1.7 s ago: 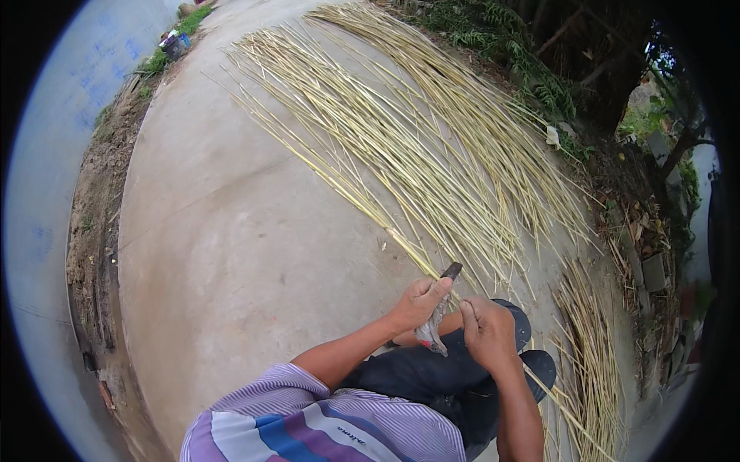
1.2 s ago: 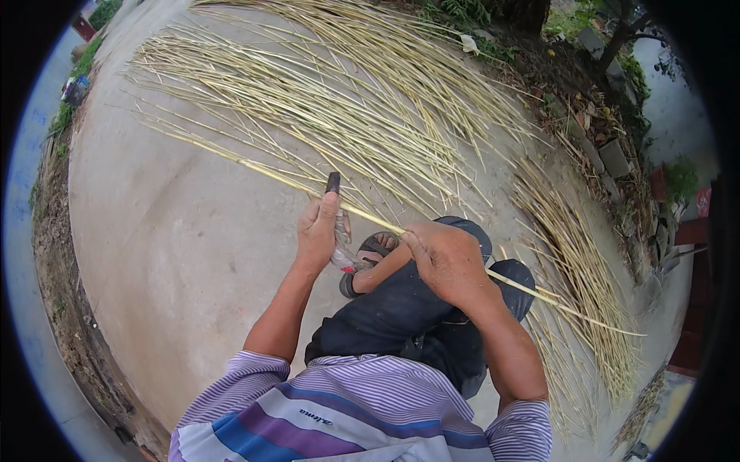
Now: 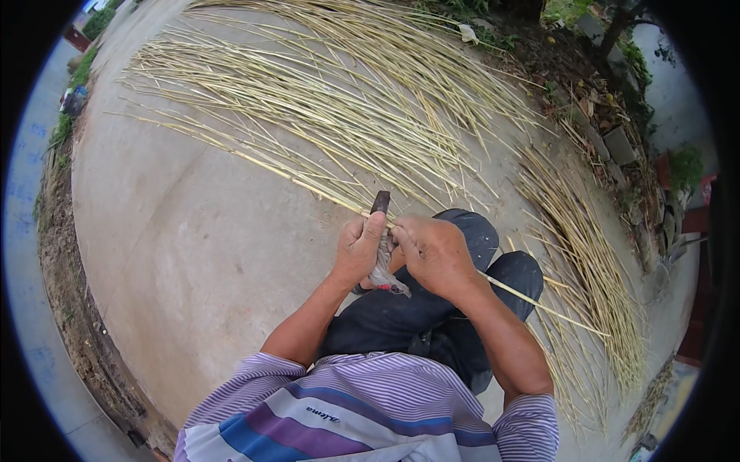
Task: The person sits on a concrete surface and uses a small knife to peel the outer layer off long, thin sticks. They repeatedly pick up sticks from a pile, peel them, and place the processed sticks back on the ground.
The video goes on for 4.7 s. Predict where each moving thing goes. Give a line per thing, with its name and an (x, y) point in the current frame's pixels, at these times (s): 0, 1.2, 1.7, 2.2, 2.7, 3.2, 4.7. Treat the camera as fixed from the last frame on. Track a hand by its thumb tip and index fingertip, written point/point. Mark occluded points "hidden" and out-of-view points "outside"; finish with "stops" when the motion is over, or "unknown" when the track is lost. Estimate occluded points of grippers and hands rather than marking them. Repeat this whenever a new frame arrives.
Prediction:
small knife with cloth-wrapped handle: (379, 231) (364, 210) (381, 218) (380, 217) (393, 230) (382, 227) (271, 160)
long thin pale stick: (342, 203) (327, 185) (318, 176) (311, 168) (278, 162) (255, 162) (235, 143)
left hand: (376, 213)/(383, 237) (361, 194)/(371, 212) (378, 202)/(384, 220) (383, 205)/(383, 220) (395, 207)/(395, 229) (385, 206)/(392, 219) (284, 147)/(283, 161)
right hand: (398, 235)/(406, 241) (423, 232)/(420, 229) (422, 232)/(422, 234) (416, 232)/(418, 236) (405, 226)/(413, 236) (402, 215)/(398, 232) (561, 252)/(559, 250)

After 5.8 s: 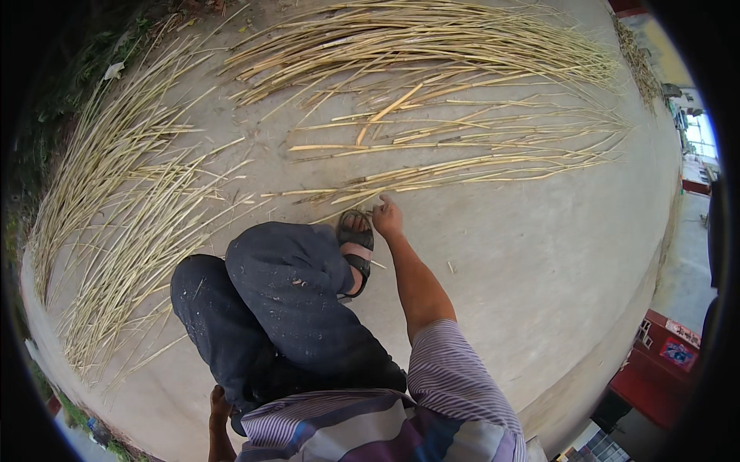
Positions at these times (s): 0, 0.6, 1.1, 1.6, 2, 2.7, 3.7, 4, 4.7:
small knife with cloth-wrapped handle: hidden hidden hidden hidden hidden hidden hidden (167, 354) (153, 399)
long tapered yellow stick: hidden hidden hidden hidden (489, 147) (483, 146) (505, 149) (519, 155) (455, 270)
left hand: (231, 389)/(230, 387) (220, 381)/(218, 377) (219, 384)/(214, 375) (215, 385)/(211, 372) (212, 369)/(209, 360) (205, 377)/(205, 374) (209, 375)/(206, 370) (167, 350)/(168, 355) (167, 412)/(157, 388)
right hand: (373, 207)/(379, 197) (383, 184)/(387, 184) (396, 193)/(401, 207) (395, 191)/(403, 191) (400, 180)/(403, 185) (414, 147)/(419, 140) (337, 188)/(345, 181) (350, 190)/(324, 169) (216, 409)/(160, 406)

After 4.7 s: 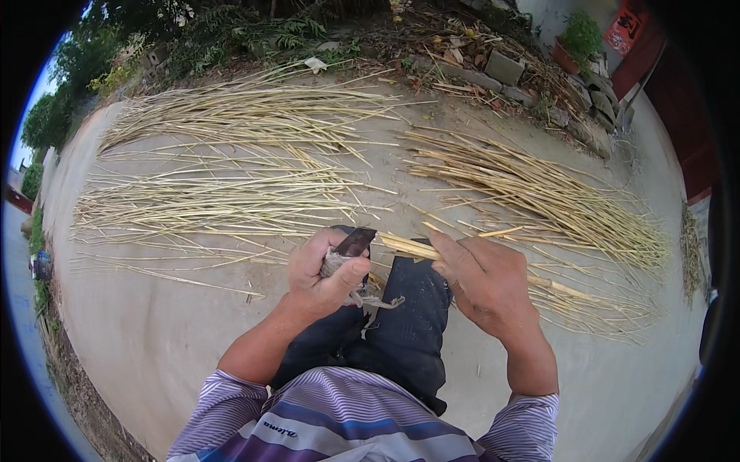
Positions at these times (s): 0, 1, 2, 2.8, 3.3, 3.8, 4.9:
small knife with cloth-wrapped handle: (347, 254) (341, 279) (301, 252) (335, 267) (323, 253) (269, 233) (308, 250)
long tapered yellow stick: (541, 283) (508, 308) (478, 291) (460, 296) (452, 287) (414, 265) (387, 271)
left hand: (367, 265)/(354, 252) (357, 293)/(349, 272) (298, 254)/(308, 254) (327, 261)/(332, 271) (307, 246)/(305, 263) (261, 224)/(277, 248) (298, 247)/(300, 258)
right hand: (439, 270)/(437, 236) (358, 293)/(354, 266) (352, 274)/(355, 260) (336, 276)/(344, 266) (351, 269)/(358, 257) (356, 268)/(364, 259) (341, 274)/(347, 267)

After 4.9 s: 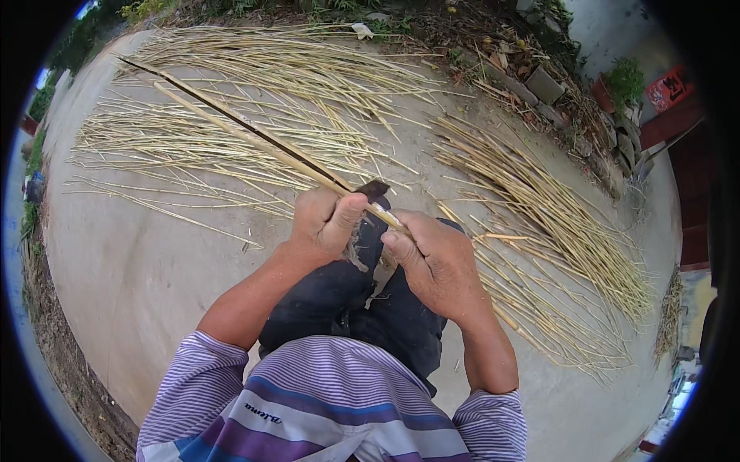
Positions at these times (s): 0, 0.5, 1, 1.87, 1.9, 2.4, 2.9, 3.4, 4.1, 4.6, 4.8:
small knife with cloth-wrapped handle: (363, 203) (336, 192) (364, 215) (317, 192) (314, 190) (338, 221) (312, 231) (218, 221) (230, 229) (236, 230) (227, 226)
long tapered yellow stick: (422, 245) (395, 226) (386, 222) (371, 219) (368, 217) (342, 217) (293, 228) (246, 221) (238, 224) (236, 225) (226, 220)
left hand: (358, 198)/(347, 211) (339, 183)/(327, 211) (365, 205)/(350, 224) (328, 182)/(333, 208) (332, 189)/(335, 213) (336, 212)/(336, 219) (307, 234)/(310, 226) (217, 218)/(238, 224) (227, 224)/(247, 232) (215, 224)/(243, 232) (207, 221)/(235, 228)
right hand: (399, 236)/(403, 230) (410, 245)/(418, 238) (401, 242)/(409, 238) (417, 258)/(421, 253) (411, 256)/(416, 251) (370, 239)/(382, 239) (318, 245)/(330, 241) (288, 232)/(298, 238) (256, 224)/(272, 231) (256, 227)/(270, 232) (265, 221)/(278, 226)

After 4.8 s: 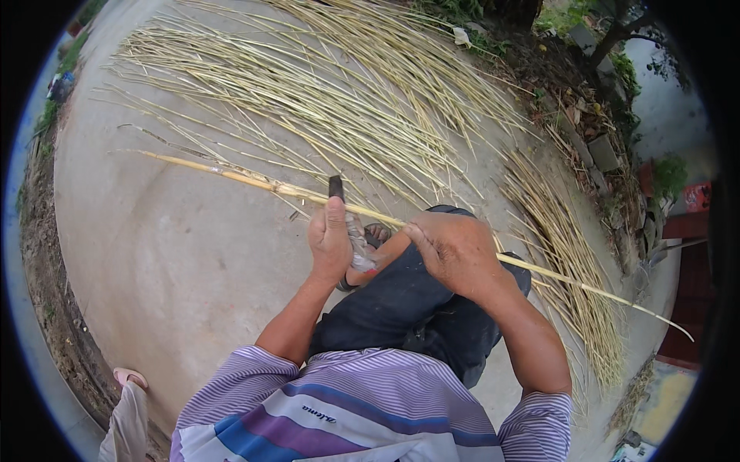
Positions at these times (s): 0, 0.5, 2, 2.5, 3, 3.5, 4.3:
small knife with cloth-wrapped handle: (341, 213) (367, 219) (392, 238) (362, 226) (410, 275) (345, 194) (386, 233)
long tapered yellow stick: (353, 209) (350, 205) (345, 207) (329, 200) (302, 191) (303, 158) (316, 187)
left hand: (321, 200)/(345, 215) (362, 207)/(375, 226) (387, 223)/(388, 247) (363, 212)/(377, 237) (413, 243)/(407, 262) (353, 172)/(352, 199) (384, 212)/(386, 233)
right hand: (419, 233)/(425, 240) (421, 237)/(427, 241) (424, 246)/(428, 253) (439, 251)/(444, 254) (428, 256)/(433, 263) (444, 240)/(442, 243) (406, 231)/(411, 238)

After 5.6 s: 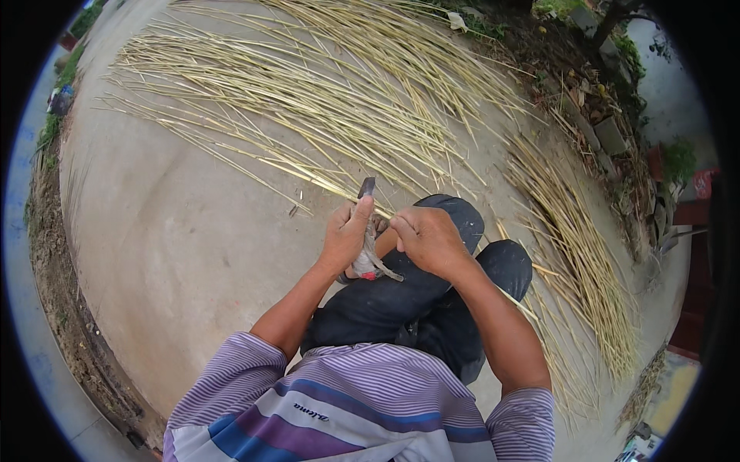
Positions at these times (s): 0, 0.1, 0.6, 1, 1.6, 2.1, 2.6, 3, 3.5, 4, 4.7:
small knife with cloth-wrapped handle: (365, 215) (382, 224) (368, 214) (372, 217) (376, 221) (367, 218) (352, 211) (322, 193) (286, 179) hidden hidden
long tapered yellow stick: (295, 171) (302, 169) (289, 163) (292, 160) (268, 154) (257, 152) (252, 152) (229, 151) hidden hidden hidden
short stick tip piece: hidden hidden hidden hidden hidden hidden (394, 227) (407, 241) (509, 299) (473, 325) hidden
left hand: (372, 202)/(374, 224) (382, 206)/(382, 227) (370, 199)/(371, 222) (374, 198)/(374, 223) (376, 199)/(375, 224) (369, 199)/(374, 220) (352, 188)/(365, 200) (325, 175)/(332, 184) (309, 168)/(293, 177) (302, 254)/(302, 254) (278, 255)/(278, 252)
right hand: (397, 220)/(402, 231) (395, 218)/(399, 232) (405, 222)/(408, 238) (407, 226)/(410, 238) (411, 227)/(413, 237) (410, 225)/(408, 235) (405, 232)/(404, 236) (428, 244)/(421, 243) (513, 305)/(508, 306) (473, 331)/(467, 330) (483, 293)/(478, 297)

